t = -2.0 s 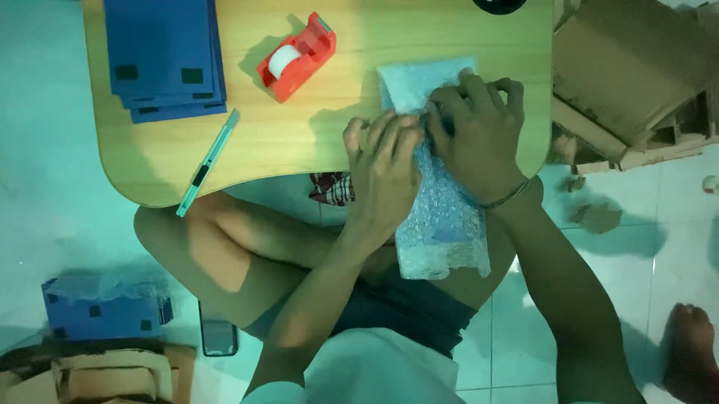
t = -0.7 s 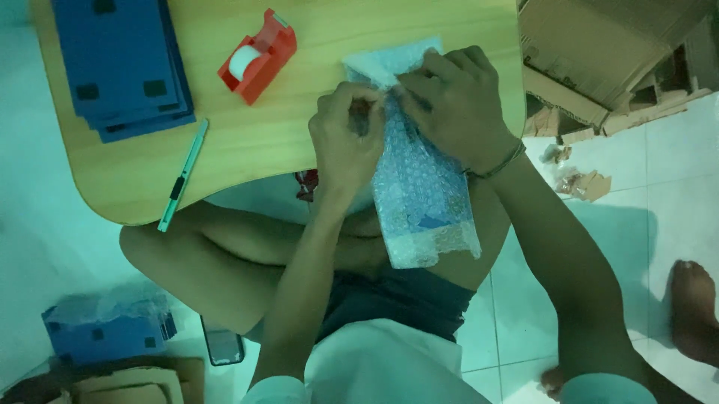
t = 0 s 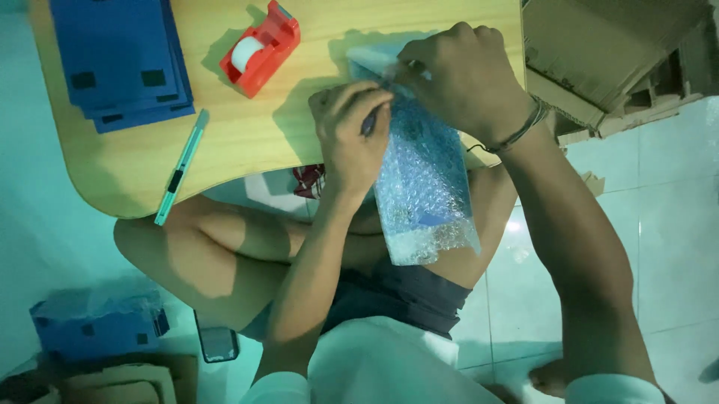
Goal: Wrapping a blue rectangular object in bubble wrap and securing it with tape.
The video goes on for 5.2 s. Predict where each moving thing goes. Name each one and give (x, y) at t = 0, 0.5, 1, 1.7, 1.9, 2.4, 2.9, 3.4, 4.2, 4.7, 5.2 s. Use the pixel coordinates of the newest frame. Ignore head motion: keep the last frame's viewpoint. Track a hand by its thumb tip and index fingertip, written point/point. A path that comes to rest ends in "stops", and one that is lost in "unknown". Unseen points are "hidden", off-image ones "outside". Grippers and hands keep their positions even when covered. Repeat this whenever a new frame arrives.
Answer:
blue rectangular object in bubble wrap: (416, 151) (420, 151) (422, 151) (422, 151) (424, 150) (408, 139) (408, 139) (408, 136) (408, 138) (408, 141) (408, 146)
left hand: (387, 108)/(390, 95) (387, 116)/(399, 113) (389, 125)/(389, 115) (388, 116)/(379, 111) (386, 120)/(378, 117) (363, 131)/(351, 116) (307, 174)/(314, 169) (318, 180)/(304, 157) (331, 200)/(322, 192) (334, 205)/(336, 202) (317, 190)/(329, 187)
right hand: (400, 67)/(413, 63) (403, 64)/(424, 61) (402, 57)/(420, 67) (396, 71)/(422, 81) (399, 68)/(419, 77) (407, 51)/(428, 59) (404, 52)/(421, 61) (405, 54)/(419, 55) (401, 63)/(419, 50) (387, 98)/(406, 58) (378, 112)/(360, 82)

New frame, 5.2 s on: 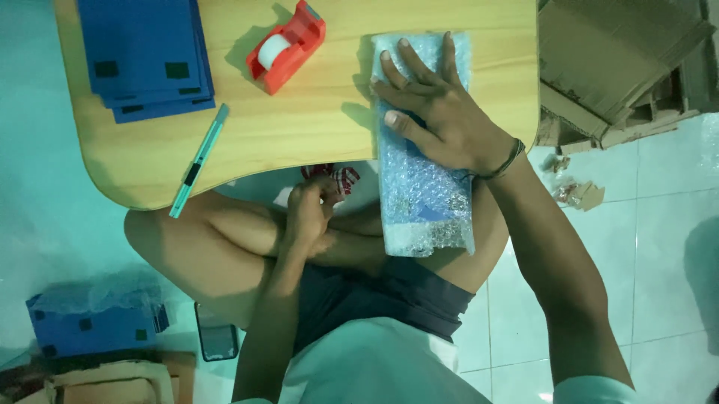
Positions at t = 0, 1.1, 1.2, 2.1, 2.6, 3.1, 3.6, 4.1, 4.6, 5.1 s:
red and white plaid cloth: (337, 180) (337, 180) (337, 180) (337, 180) (337, 180) (337, 180) (337, 180) (348, 179) (166, 153) (164, 52)
left hand: (324, 192)/(336, 189) (321, 193)/(327, 188) (321, 192)/(319, 183) (336, 201)/(330, 199) (329, 196)/(327, 189) (338, 211)/(342, 208) (332, 202)/(342, 189) (340, 179)/(342, 164) (203, 185)/(179, 176) (315, 70)/(259, 11)
right hand: (395, 117)/(377, 87) (388, 220)/(390, 203) (388, 216)/(387, 201) (319, 273)/(315, 269) (341, 184)/(347, 183) (369, 204)/(359, 204) (414, 209)/(407, 205) (447, 212)/(445, 206) (457, 199)/(460, 189) (515, 186)/(519, 182)

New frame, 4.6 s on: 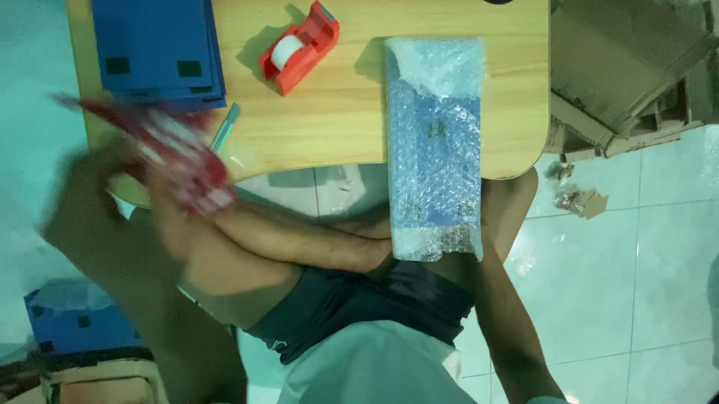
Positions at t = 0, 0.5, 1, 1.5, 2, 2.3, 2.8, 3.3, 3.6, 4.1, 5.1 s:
red tape dispenser: (299, 48) (299, 48) (336, 47) (345, 52) (349, 56) (351, 64) (356, 67) (358, 66) (355, 66) (316, 36) (283, 16)
red and white plaid cloth: (171, 151) (173, 50) stops
left hand: (207, 184)/(183, 174) (322, 71)/(267, 12) (344, 73)/(324, 19) (325, 78)/(340, 33) (328, 83)/(344, 36) (358, 80)/(344, 37) (358, 88)/(349, 40) (362, 83)/(349, 42) (361, 83)/(348, 42) (341, 64)/(301, 17) (388, 69)/(386, 37)
right hand: (460, 203)/(463, 194) (519, 192)/(523, 188) (433, 102)/(438, 65) (367, 70)/(370, 5) (391, 81)/(390, 67) (414, 65)/(408, 56) (412, 62)/(409, 59) (404, 63)/(397, 60) (405, 46)/(399, 61) (417, 36)/(406, 34) (397, 76)/(387, 65)

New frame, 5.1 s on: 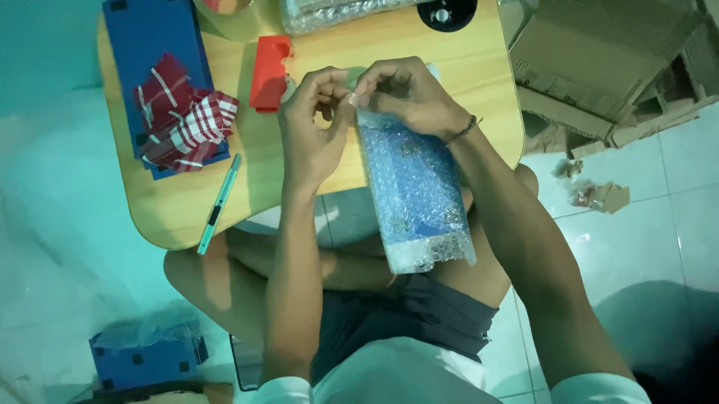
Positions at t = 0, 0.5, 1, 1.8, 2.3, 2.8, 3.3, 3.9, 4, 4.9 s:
left hand: (355, 102)/(347, 77) (328, 135)/(315, 130) (351, 163)/(348, 147) (356, 174)/(350, 161) (363, 127)/(368, 106) (361, 132)/(367, 128) (363, 143)/(371, 128) (363, 171)/(373, 128) (357, 172)/(365, 128) (358, 230)/(351, 182)
right hand: (370, 106)/(358, 99) (365, 65)/(359, 51) (372, 71)/(357, 53) (358, 114)/(348, 74) (367, 109)/(351, 67) (357, 106)/(351, 67) (365, 111)/(356, 70) (362, 111)/(355, 72) (362, 110)/(354, 72) (417, 120)/(405, 96)

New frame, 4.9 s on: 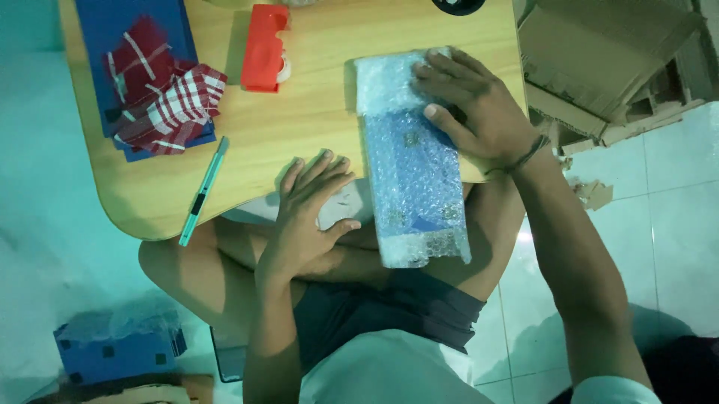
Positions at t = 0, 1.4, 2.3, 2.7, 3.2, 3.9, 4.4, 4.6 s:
blue rectangular object in bubble wrap: (411, 159) (428, 156) (398, 151) (405, 141) (405, 154) (404, 181) (401, 193) (400, 192)
left hand: (357, 225)/(353, 175) (380, 200)/(388, 205) (347, 152)/(360, 156) (364, 113)/(364, 84) (378, 109)/(377, 92) (366, 119)/(378, 106) (358, 127)/(372, 114) (359, 128)/(371, 114)
right hand: (427, 112)/(414, 84) (396, 139)/(405, 122) (433, 132)/(428, 135) (438, 108)/(438, 107) (436, 107)/(426, 102) (428, 123)/(419, 95) (429, 149)/(415, 113) (424, 133)/(416, 106)

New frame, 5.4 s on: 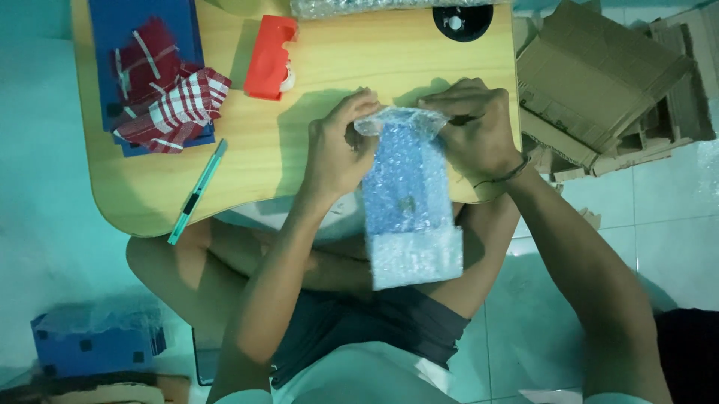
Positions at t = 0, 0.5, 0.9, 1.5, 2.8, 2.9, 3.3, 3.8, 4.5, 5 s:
blue rectangular object in bubble wrap: (409, 196) (419, 198) (433, 195) (422, 197) (420, 200) stops
left hand: (373, 124)/(376, 98) (370, 151)/(384, 123) (398, 153)/(389, 117) (371, 135)/(386, 112) (401, 167)/(396, 137) (401, 169)/(393, 138) (397, 162)/(391, 140) (396, 168)/(383, 121) (393, 165)/(386, 145) (309, 97)/(256, 29)
right hand: (426, 115)/(418, 111) (446, 131)/(424, 103) (454, 116)/(430, 99) (458, 143)/(440, 106) (435, 154)/(435, 129) (431, 154)/(433, 133) (423, 130)/(442, 123) (419, 140)/(416, 123) (424, 138)/(412, 129) (421, 135)/(414, 132)

